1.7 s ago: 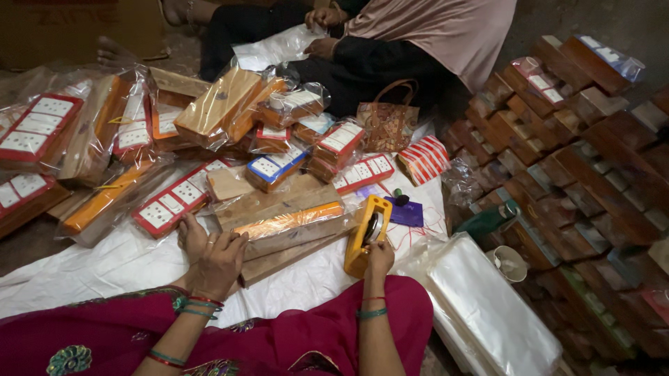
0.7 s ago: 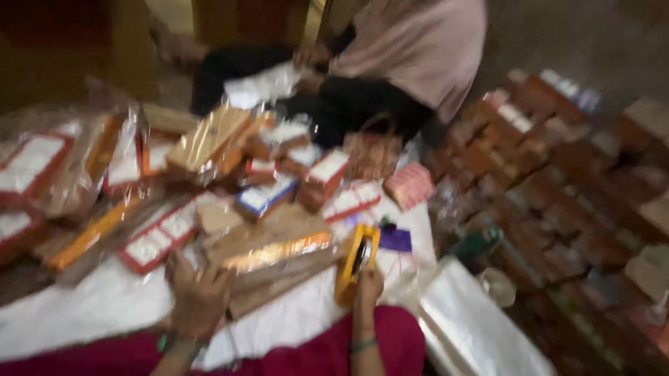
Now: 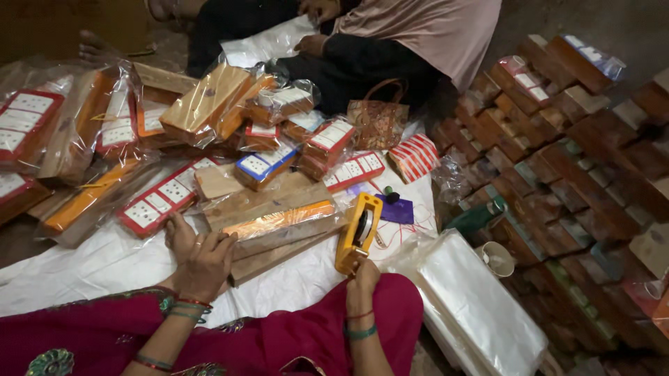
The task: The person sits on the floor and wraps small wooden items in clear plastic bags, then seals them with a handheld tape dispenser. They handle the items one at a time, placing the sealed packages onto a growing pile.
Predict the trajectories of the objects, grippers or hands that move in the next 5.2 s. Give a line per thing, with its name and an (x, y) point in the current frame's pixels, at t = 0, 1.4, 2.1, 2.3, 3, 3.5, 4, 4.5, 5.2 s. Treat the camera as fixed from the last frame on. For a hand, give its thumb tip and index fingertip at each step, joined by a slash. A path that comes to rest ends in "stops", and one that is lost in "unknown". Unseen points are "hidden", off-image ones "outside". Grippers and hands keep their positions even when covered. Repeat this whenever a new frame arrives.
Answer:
orange-topped wooden box in clear plastic bag: (280, 227) (292, 224) (258, 237) (253, 234) (251, 235) (246, 237) (257, 233) (250, 239) (280, 192)
left hand: (232, 247)/(234, 237) (248, 245)/(249, 228) (204, 242)/(206, 227) (251, 235)/(250, 227) (281, 236)/(279, 204) (282, 235)/(285, 195) (290, 232)/(293, 226) (276, 228)/(276, 211) (290, 204)/(257, 152)
right hand: (359, 253)/(359, 255) (261, 240)/(273, 240) (389, 242)/(391, 245) (363, 236)/(363, 236) (353, 255)/(351, 258) (300, 219)/(300, 217) (298, 229)/(310, 232) (291, 263)/(301, 259) (321, 229)/(324, 226)

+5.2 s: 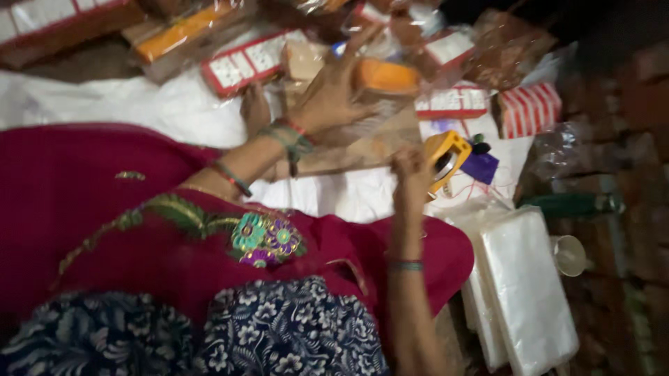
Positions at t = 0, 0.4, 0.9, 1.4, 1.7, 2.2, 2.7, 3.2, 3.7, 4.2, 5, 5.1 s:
orange-topped wooden box in clear plastic bag: (378, 92) (397, 96) (394, 95) (402, 100) (386, 102) (370, 105) (375, 107) (366, 102) (377, 102) (389, 102) stops
left hand: (383, 109)/(373, 30) (398, 84)/(413, 58) (397, 86)/(399, 76) (394, 95)/(399, 82) (375, 91)/(377, 85) (308, 63)/(318, 31) (354, 149)/(331, 95) (356, 140)/(344, 79) (382, 106)/(388, 81) (400, 75)/(396, 65) (398, 78)/(405, 68) (395, 94)/(404, 73)
right hand: (398, 150)/(402, 148) (394, 110)/(405, 62) (397, 99)/(394, 82) (404, 95)/(396, 89) (405, 90)/(403, 86) (438, 111)/(463, 89) (367, 131)/(399, 98) (385, 122)/(392, 91) (388, 116)/(397, 91) (407, 81)/(412, 72) (412, 90)/(414, 79) (414, 90)/(413, 81)

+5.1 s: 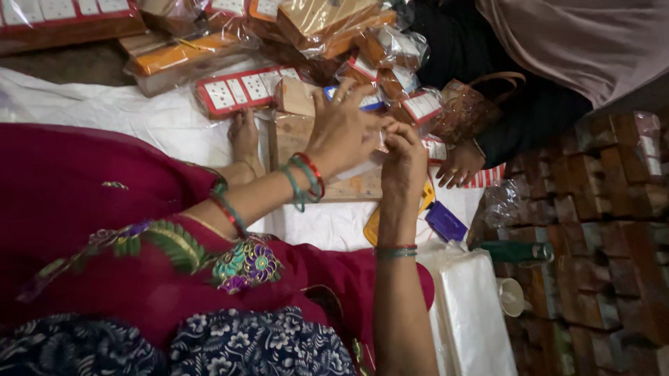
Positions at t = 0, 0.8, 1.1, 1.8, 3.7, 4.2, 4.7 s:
orange-topped wooden box in clear plastic bag: (371, 146) (370, 141) (370, 140) (367, 141) (365, 146) (366, 131) (367, 141)
yellow tape dispenser: (389, 214) (389, 214) (420, 211) (410, 208) (403, 210) stops
left hand: (376, 140)/(386, 123) (357, 148)/(371, 137) (360, 146)/(372, 135) (360, 149)/(371, 142) (355, 170)/(370, 112) (363, 153)/(380, 123) (365, 151)/(349, 85)
right hand: (391, 138)/(391, 130) (415, 218)/(414, 213) (402, 210)/(399, 209) (360, 210)/(363, 215) outside (431, 215)/(431, 213) (406, 219)/(402, 219)

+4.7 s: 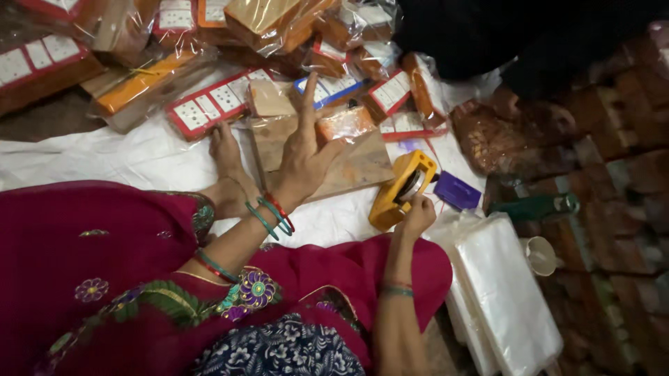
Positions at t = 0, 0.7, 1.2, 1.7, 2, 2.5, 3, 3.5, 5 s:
orange-topped wooden box in clear plastic bag: (343, 131) (341, 135) (342, 124) (336, 126) (272, 135) (317, 158) (335, 169) stops
left hand: (344, 141)/(309, 77) (347, 137)/(352, 107) (342, 131)/(353, 107) (343, 130)/(346, 108) (246, 130)/(234, 80) (274, 173)/(266, 136) (339, 176)/(353, 149) (315, 184)/(328, 160) (381, 264)/(400, 230)
right hand: (415, 196)/(411, 197) (387, 175)/(392, 181) (353, 128)/(364, 120) (337, 153)/(344, 148) (333, 203)/(339, 199) (332, 216)/(331, 214) (330, 213)/(329, 211) (418, 194)/(413, 193) (400, 202)/(397, 200)

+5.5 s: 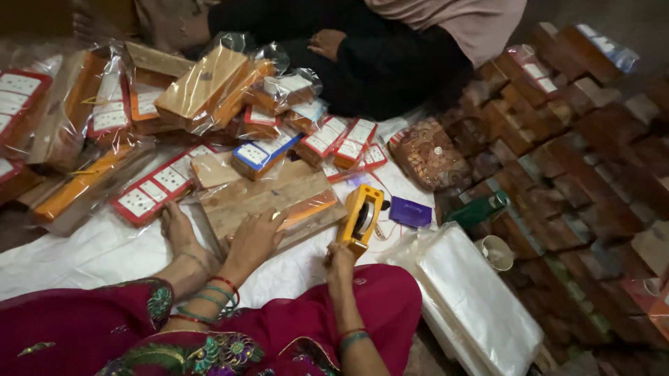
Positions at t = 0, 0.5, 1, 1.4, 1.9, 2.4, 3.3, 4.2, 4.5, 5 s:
orange-topped wooden box in clear plastic bag: (291, 219) (292, 235) (293, 234) (295, 228) (284, 227) (281, 222) (287, 226) (293, 224) (292, 226) (284, 226)
left hand: (283, 236)/(284, 213) (285, 238)/(289, 220) (290, 241)/(298, 214) (288, 237)/(295, 223) (269, 244)/(279, 218) (265, 245)/(274, 217) (265, 248)/(258, 218) (263, 247)/(265, 224) (265, 248)/(267, 233) (204, 233)/(192, 210)
right hand: (330, 240)/(330, 244) (327, 227)/(325, 222) (306, 223)/(310, 222) (301, 237)/(309, 237) (332, 233)/(333, 232) (362, 231)/(361, 230) (363, 240)/(362, 243) (277, 231)/(285, 228) (282, 248)/(291, 243) (346, 231)/(341, 231)

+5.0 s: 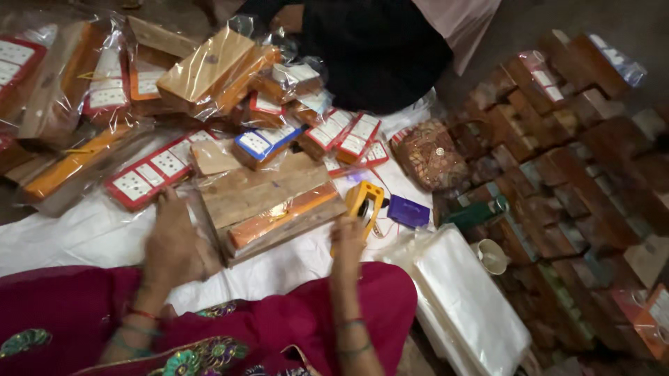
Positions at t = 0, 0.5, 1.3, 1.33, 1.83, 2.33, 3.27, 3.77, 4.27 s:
left hand: (200, 221)/(190, 196) (197, 245)/(170, 227) (199, 243)/(177, 224) (200, 243)/(176, 218) (201, 243)/(170, 221) (199, 243)/(167, 222) (197, 238)/(167, 206) (250, 248)/(250, 220) (249, 250)/(239, 223)
right hand: (344, 227)/(339, 227) (490, 237)/(469, 246) (368, 224)/(370, 226) (365, 224)/(367, 225) (358, 225)/(357, 224) (359, 225)/(355, 225) (390, 234)/(391, 236) (369, 230)/(366, 229) (365, 243)/(367, 246)

